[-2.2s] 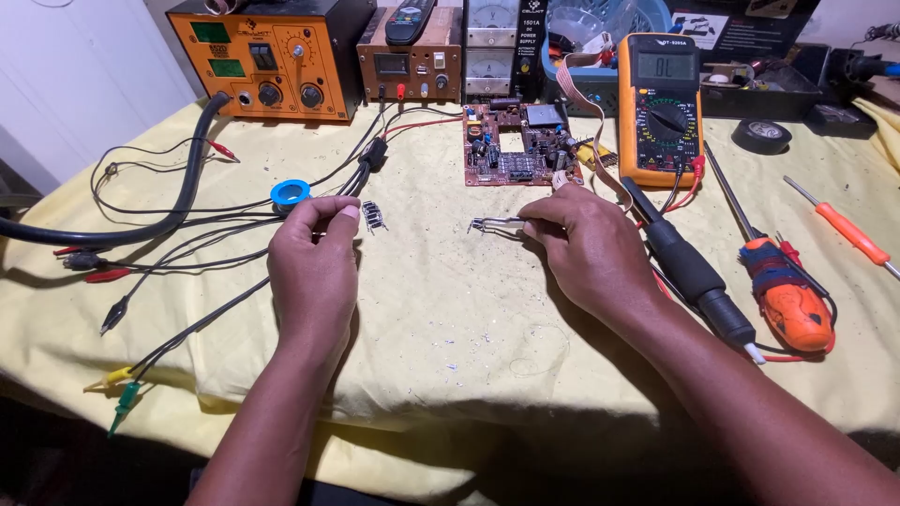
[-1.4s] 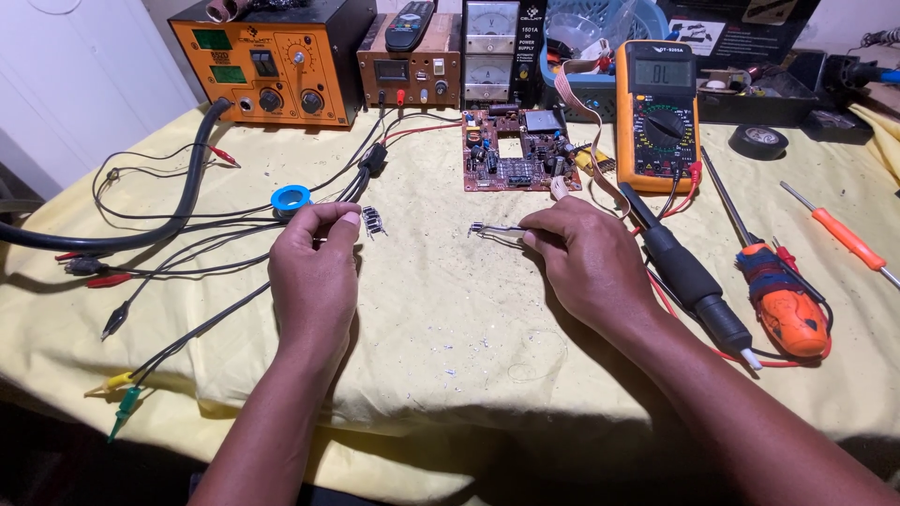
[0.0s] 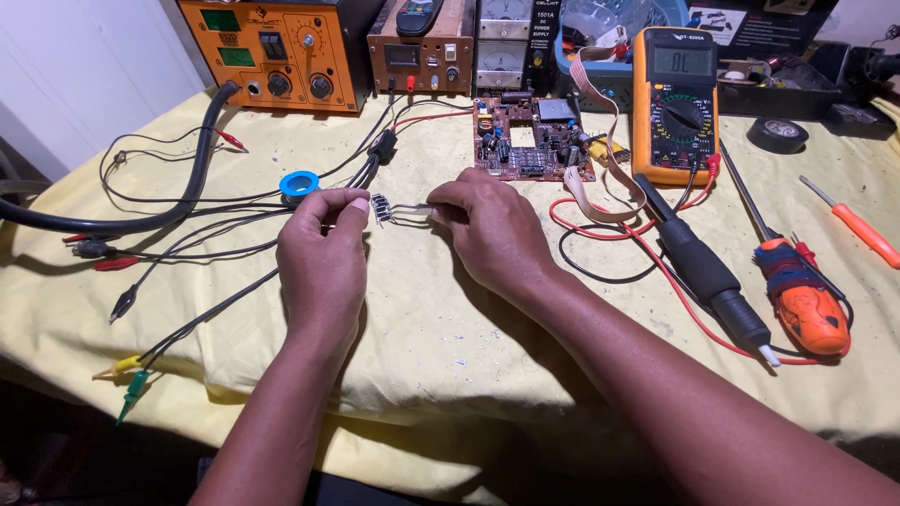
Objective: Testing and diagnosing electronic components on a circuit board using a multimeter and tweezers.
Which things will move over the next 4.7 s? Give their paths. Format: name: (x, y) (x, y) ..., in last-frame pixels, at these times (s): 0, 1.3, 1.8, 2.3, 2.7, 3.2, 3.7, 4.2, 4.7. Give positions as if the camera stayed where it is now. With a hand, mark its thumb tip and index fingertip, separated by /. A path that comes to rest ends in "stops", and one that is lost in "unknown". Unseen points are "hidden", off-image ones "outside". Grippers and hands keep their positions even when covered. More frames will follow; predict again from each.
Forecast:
curved metal tweezers: (425, 209) (535, 214) (533, 214) (457, 215) (421, 210) (421, 210) (532, 192) (533, 217) (533, 220)
small black diode: (384, 218) (488, 217) stops
small black diode: (382, 212) (382, 212) (382, 212) (382, 212) (382, 212) (382, 213) (485, 196) (487, 215) (485, 219)
right hand: (437, 209)/(426, 206) (556, 216)/(538, 212) (550, 220)/(538, 212) (468, 219)/(458, 214) (437, 210)/(424, 210) (440, 209)/(426, 211) (553, 194)/(535, 188) (555, 219)/(539, 215) (549, 224)/(535, 214)

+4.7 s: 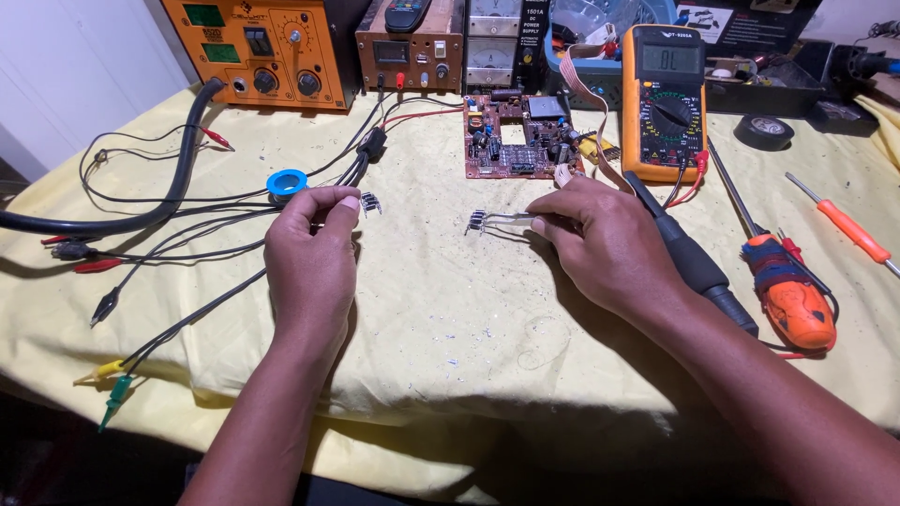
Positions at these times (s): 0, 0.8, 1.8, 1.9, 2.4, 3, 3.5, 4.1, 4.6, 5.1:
curved metal tweezers: (525, 216) (414, 198) (418, 195) (446, 194) (528, 218) (519, 223) (512, 227) (511, 230) (516, 221) (515, 221)
small black diode: (371, 207) (371, 207) (372, 201) (401, 196) (481, 219) (477, 213) stops
right hand: (541, 221)/(526, 211) (429, 200)/(417, 200) (434, 197)/(420, 200) (463, 199)/(452, 197) (552, 221)/(530, 218) (541, 226)/(522, 224) (532, 231)/(515, 226) (527, 238)/(516, 237) (535, 228)/(520, 223) (533, 226)/(517, 220)

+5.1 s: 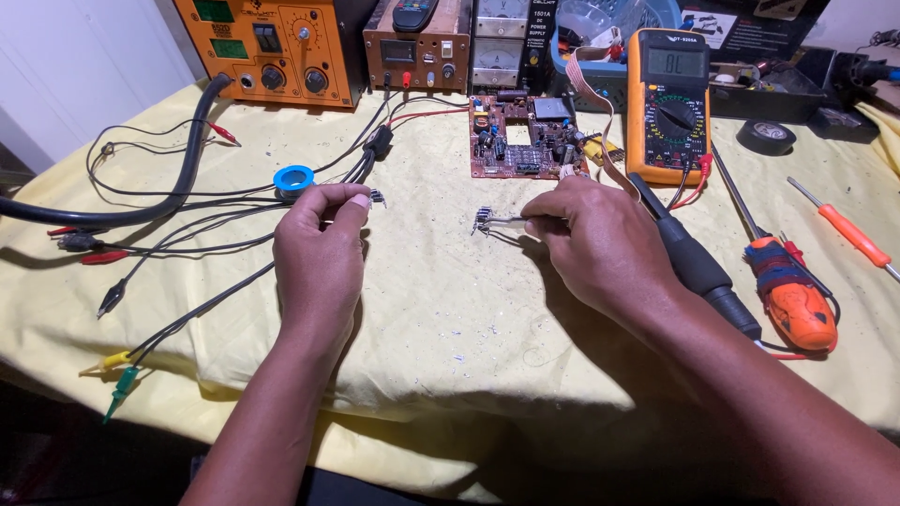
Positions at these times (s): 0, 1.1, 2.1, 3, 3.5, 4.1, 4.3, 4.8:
curved metal tweezers: (522, 219) (520, 209) (444, 197) (414, 191) (419, 187) (521, 196) (530, 209) (524, 218)
small black diode: (377, 200) (377, 200) (377, 200) (377, 200) (379, 193) (482, 201) (487, 208) (484, 210)
right hand: (540, 224)/(523, 218) (538, 207)/(522, 203) (462, 196)/(444, 194) (424, 191)/(414, 192) (432, 188)/(422, 187) (540, 201)/(524, 193) (547, 212)/(533, 207) (539, 221)/(527, 214)

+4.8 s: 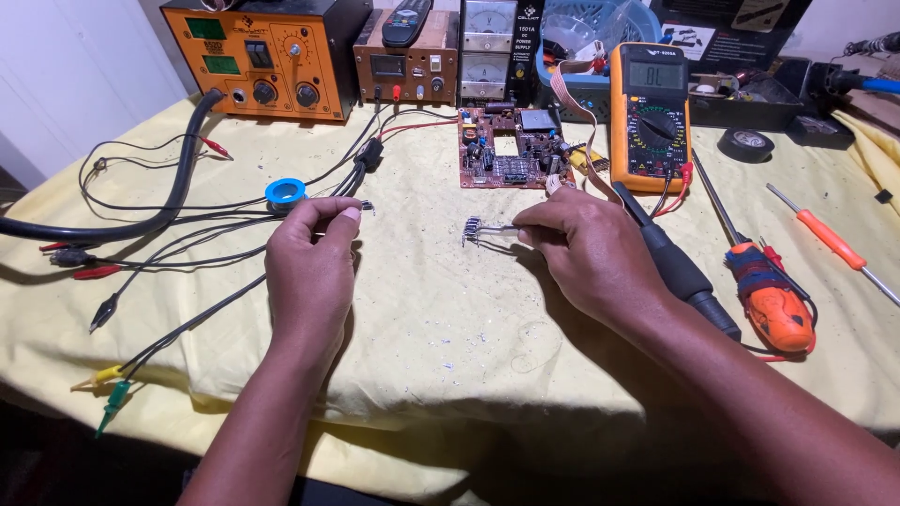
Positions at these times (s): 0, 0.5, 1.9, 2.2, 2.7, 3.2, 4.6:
curved metal tweezers: (512, 228) (511, 232) (403, 197) (445, 191) (522, 224) (516, 227) (467, 201)
small black diode: (367, 207) (367, 207) (367, 204) (403, 196) (477, 227) (472, 218) hidden
right hand: (527, 230)/(516, 223) (527, 234)/(513, 227) (415, 194)/(404, 198) (459, 193)/(447, 189) (544, 227)/(525, 218) (531, 230)/(517, 222) (482, 203)/(467, 196)

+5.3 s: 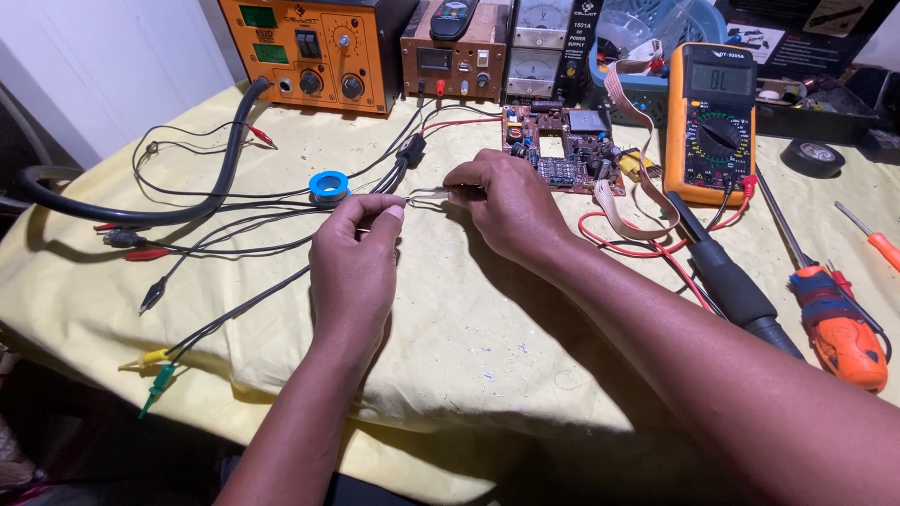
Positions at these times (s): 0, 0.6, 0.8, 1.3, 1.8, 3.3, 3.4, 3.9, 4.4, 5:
curved metal tweezers: (444, 191) (444, 189) (463, 188) (569, 210) (562, 238) (593, 246) (581, 240) (565, 237) (561, 237) (574, 229)
small black diode: (408, 200) (408, 199) (423, 193) (520, 214) (517, 222) stops
left hand: (396, 218)/(406, 203) (396, 217)/(406, 202) (396, 219)/(406, 204) (397, 219)/(405, 207) (397, 219)/(405, 204) (456, 229)/(469, 224) (469, 240)/(480, 233) (480, 240)/(502, 232) (488, 245)/(506, 235) (515, 234)/(505, 215)
right hand: (456, 190)/(444, 185) (458, 186)/(442, 185) (477, 187)/(463, 185) (592, 213)/(573, 203) (583, 235)/(564, 228) (615, 259)/(600, 248) (611, 252)/(590, 235) (590, 246)/(572, 234) (586, 244)/(564, 233) (601, 239)/(583, 223)

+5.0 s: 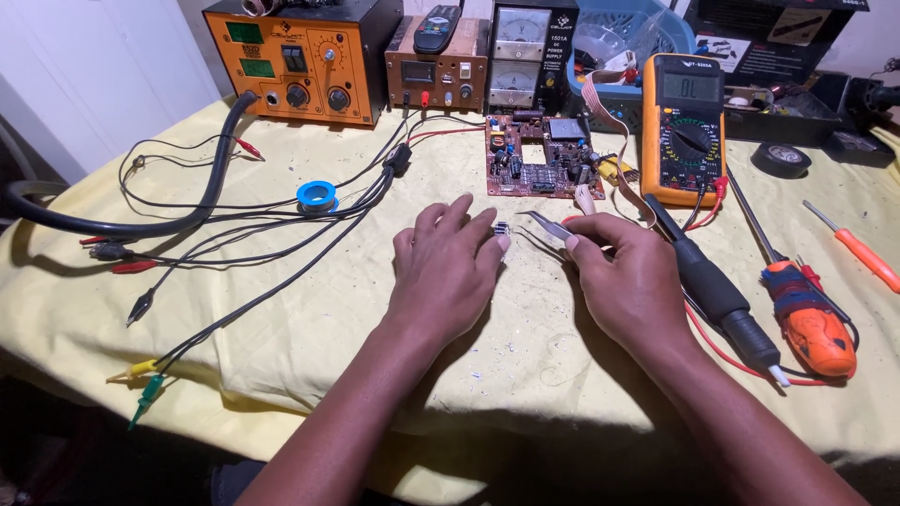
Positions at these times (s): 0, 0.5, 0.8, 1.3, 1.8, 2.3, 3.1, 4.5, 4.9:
curved metal tweezers: (557, 231) (564, 233) (562, 234) (562, 235) (590, 213) (643, 262) (621, 280) (629, 276) (710, 181)
left hand: (500, 236)/(490, 218) (545, 255)/(503, 223) (546, 259)/(504, 220) (547, 260)/(508, 225) (419, 194)/(395, 180) (394, 240)/(392, 225) (397, 256)/(416, 255) stops
right hand: (582, 239)/(565, 224) (586, 245)/(569, 229) (587, 246)/(568, 230) (587, 246)/(570, 230) (610, 240)/(596, 213) (661, 285)/(641, 259) (648, 295)/(628, 276) (650, 290)/(629, 266) (720, 211)/(704, 206)

